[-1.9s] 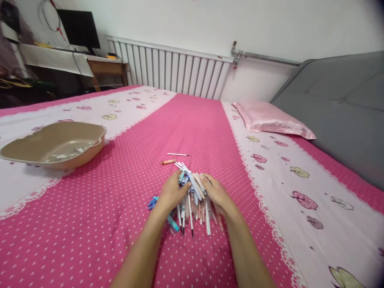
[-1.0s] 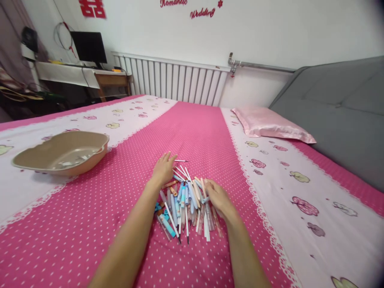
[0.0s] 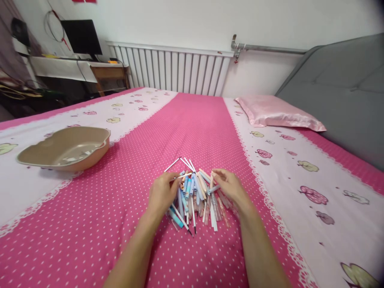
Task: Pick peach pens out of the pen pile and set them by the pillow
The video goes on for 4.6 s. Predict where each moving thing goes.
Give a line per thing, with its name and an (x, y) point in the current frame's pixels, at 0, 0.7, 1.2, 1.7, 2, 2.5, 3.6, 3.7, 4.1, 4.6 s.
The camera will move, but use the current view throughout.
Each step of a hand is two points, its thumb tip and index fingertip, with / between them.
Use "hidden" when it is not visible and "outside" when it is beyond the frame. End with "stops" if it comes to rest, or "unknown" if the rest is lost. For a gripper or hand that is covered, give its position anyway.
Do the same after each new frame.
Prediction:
peach pen with clear cap: hidden hidden hidden hidden hidden hidden (200, 186) (200, 186) (199, 184) (154, 165)
white pen refill: hidden hidden (208, 165) (213, 169) (208, 177) hidden (227, 160) (225, 160) (212, 161) (150, 150)
left hand: (179, 178)/(181, 180) (192, 184)/(195, 181) (152, 178)/(153, 176) (162, 184)/(162, 185) (162, 184)/(162, 184) (171, 174)/(172, 173) (205, 190)/(207, 195) (205, 190)/(207, 194) (202, 188)/(206, 194) (157, 163)/(157, 154)
right hand: (214, 174)/(211, 170) (194, 182)/(187, 177) (216, 171)/(211, 169) (215, 175)/(212, 178) (203, 182)/(206, 187) unknown

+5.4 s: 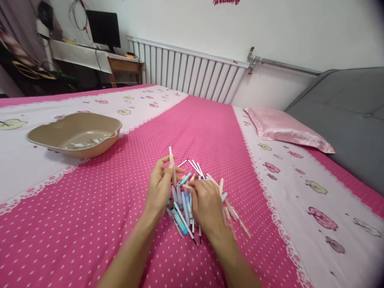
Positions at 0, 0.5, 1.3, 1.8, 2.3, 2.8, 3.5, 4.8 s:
peach pen with clear cap: (173, 169) (187, 175) (208, 184) (214, 180) (212, 179) (211, 180) (209, 187) (210, 188)
white pen refill: (170, 150) (187, 156) (216, 176) hidden hidden hidden hidden hidden
left hand: (175, 162)/(175, 159) (191, 170)/(191, 164) (209, 188)/(213, 179) (208, 189)/(214, 179) (207, 187)/(213, 178) (209, 189)/(212, 186) (209, 190)/(212, 203) (212, 194)/(216, 198)
right hand: (192, 187)/(187, 187) (200, 178)/(195, 172) (231, 170)/(241, 154) (223, 173)/(233, 154) (218, 174)/(228, 155) (216, 173)/(221, 158) (215, 179)/(214, 161) (216, 181)/(212, 165)

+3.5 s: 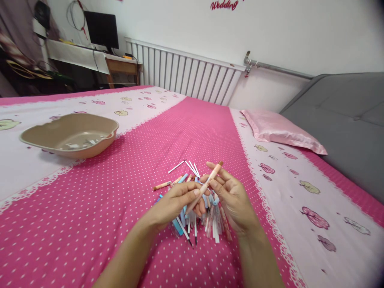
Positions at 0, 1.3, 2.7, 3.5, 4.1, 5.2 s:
peach pen with clear cap: (204, 188) (205, 189) (206, 191) (205, 189) (205, 183) (182, 176)
left hand: (204, 191)/(207, 203) (207, 194)/(211, 198) (208, 196)/(210, 201) (211, 200)/(205, 200) (206, 195)/(199, 195) (183, 182)/(182, 190)
right hand: (210, 179)/(209, 162) (211, 181)/(208, 166) (210, 184)/(207, 169) (207, 186)/(202, 175) (204, 184)/(202, 175) (204, 203)/(204, 192)

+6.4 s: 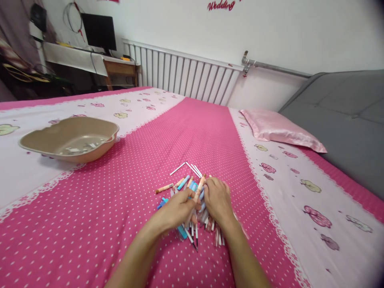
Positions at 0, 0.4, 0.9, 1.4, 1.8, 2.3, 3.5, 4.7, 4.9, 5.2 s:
pile of pastel pens and refills: (197, 213) (198, 212) (196, 202) (198, 207) (199, 209) (197, 208) (202, 198) stops
peach pen with clear cap: (199, 192) (195, 189) (203, 200) (192, 192) (197, 200) (186, 188) (185, 178) (202, 185) stops
left hand: (198, 200)/(198, 204) (196, 196)/(196, 202) (203, 213)/(202, 215) (194, 201)/(191, 205) (197, 211)/(195, 215) (193, 194)/(190, 196) (199, 186)/(192, 193) (204, 189)/(201, 200) (203, 189)/(201, 199) (205, 193)/(202, 201)
right hand: (207, 185)/(202, 185) (204, 190)/(197, 182) (202, 190)/(198, 182) (207, 189)/(199, 180) (204, 189)/(198, 182) (207, 184)/(200, 175) (199, 187)/(191, 176) (227, 173)/(222, 168) (224, 174)/(220, 168) (222, 175)/(218, 170)

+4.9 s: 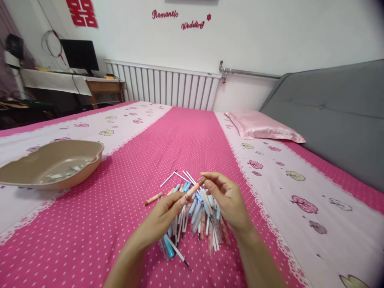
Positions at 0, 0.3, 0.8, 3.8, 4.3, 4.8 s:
peach pen with clear cap: (190, 194) (190, 195) (170, 181) (251, 172) (252, 176) (252, 176)
left hand: (189, 199)/(189, 209) (191, 203)/(190, 211) (181, 189)/(180, 190) unknown
right hand: (206, 181)/(202, 176) (204, 182)/(201, 177) (185, 200)/(188, 192) (255, 180)/(258, 182) (276, 189)/(277, 184) (317, 216)/(329, 215)

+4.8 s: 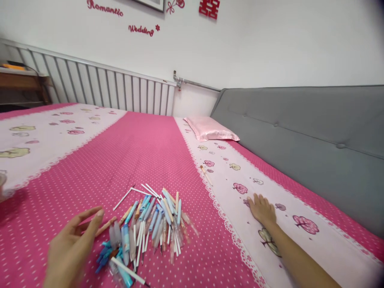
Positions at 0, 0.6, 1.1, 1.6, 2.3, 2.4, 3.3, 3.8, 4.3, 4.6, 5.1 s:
pile of pastel pens and refills: (148, 226) (148, 226) (147, 236) (152, 232) (149, 237) (148, 238) (151, 234) stops
white pen refill: hidden hidden hidden hidden hidden hidden (178, 195) (178, 199) (175, 198) (159, 208) (171, 189)
left hand: (105, 211)/(101, 209) (96, 236)/(81, 245) (142, 240)/(121, 219) (126, 229)/(125, 213) (122, 225)/(124, 216) (117, 226)/(120, 217) (98, 228)/(104, 222) (98, 227)/(103, 221) (116, 220)/(117, 215) (151, 216)/(154, 205) (152, 218)/(156, 215)
right hand: (250, 198)/(256, 194) (200, 200)/(208, 187) (162, 217)/(173, 195) (172, 207)/(175, 192) (165, 213)/(164, 209) (162, 217)/(163, 213) (175, 194)/(177, 200) (175, 209)/(177, 207) (170, 212)/(171, 211) (148, 222)/(146, 221) (168, 194)/(170, 175)

